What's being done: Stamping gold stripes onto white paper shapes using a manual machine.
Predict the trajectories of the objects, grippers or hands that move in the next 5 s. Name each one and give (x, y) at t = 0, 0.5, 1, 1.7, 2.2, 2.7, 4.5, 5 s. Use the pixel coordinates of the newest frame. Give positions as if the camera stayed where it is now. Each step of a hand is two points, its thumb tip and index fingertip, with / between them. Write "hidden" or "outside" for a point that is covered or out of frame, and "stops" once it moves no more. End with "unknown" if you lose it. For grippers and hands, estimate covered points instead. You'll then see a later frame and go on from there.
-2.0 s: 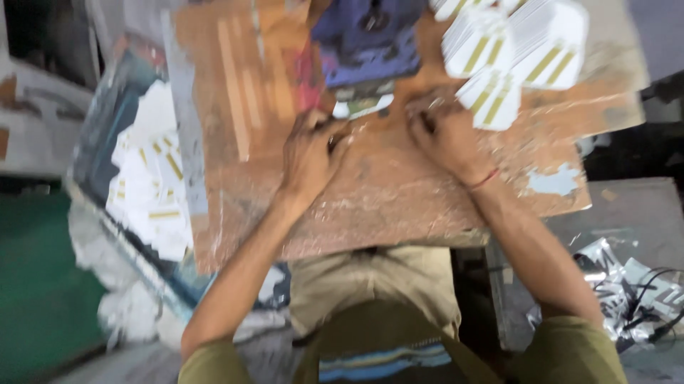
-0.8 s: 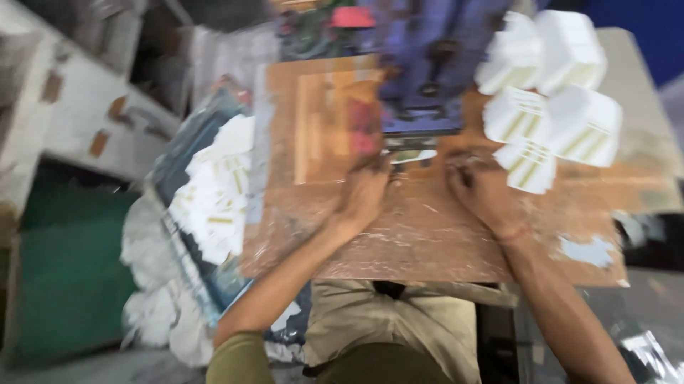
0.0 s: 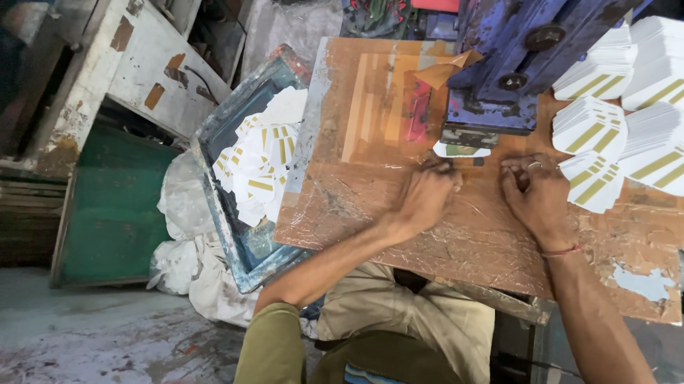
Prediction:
strip of brown tape: (464, 171) (476, 145) hidden hidden hidden hidden hidden hidden
left hand: (434, 190)/(452, 183) (465, 146)/(462, 136) unknown

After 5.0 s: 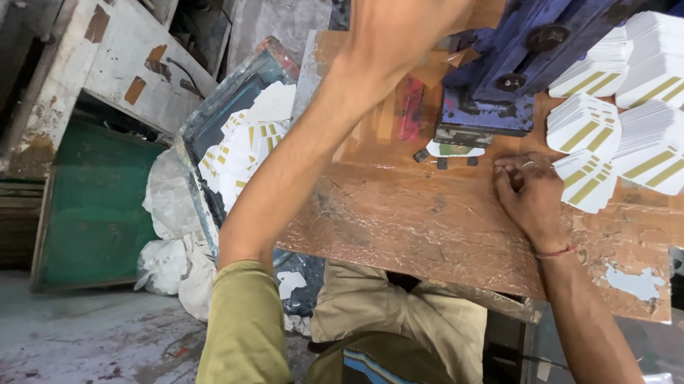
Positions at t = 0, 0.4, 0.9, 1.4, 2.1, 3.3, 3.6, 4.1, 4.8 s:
small dark guide block: (421, 155) (421, 155) (421, 155) (427, 152) (422, 153) (402, 148) (412, 149) (411, 147) (407, 142)
right hand: (500, 170)/(501, 164) (499, 172)/(501, 164) (505, 170)/(506, 169) (458, 174)/(465, 170) (439, 170)/(453, 169) (441, 174)/(447, 168) (444, 181)/(448, 173) (474, 332)/(426, 231) (496, 329)/(442, 276)

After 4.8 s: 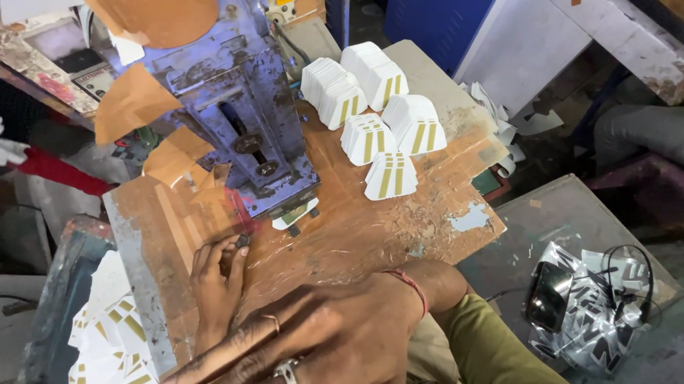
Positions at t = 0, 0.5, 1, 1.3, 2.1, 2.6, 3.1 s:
right hand: outside/(275, 382) (331, 382)/(271, 375) outside (345, 339)/(263, 359) (276, 356)/(184, 266) (297, 311)/(181, 266) (275, 308)/(174, 272)

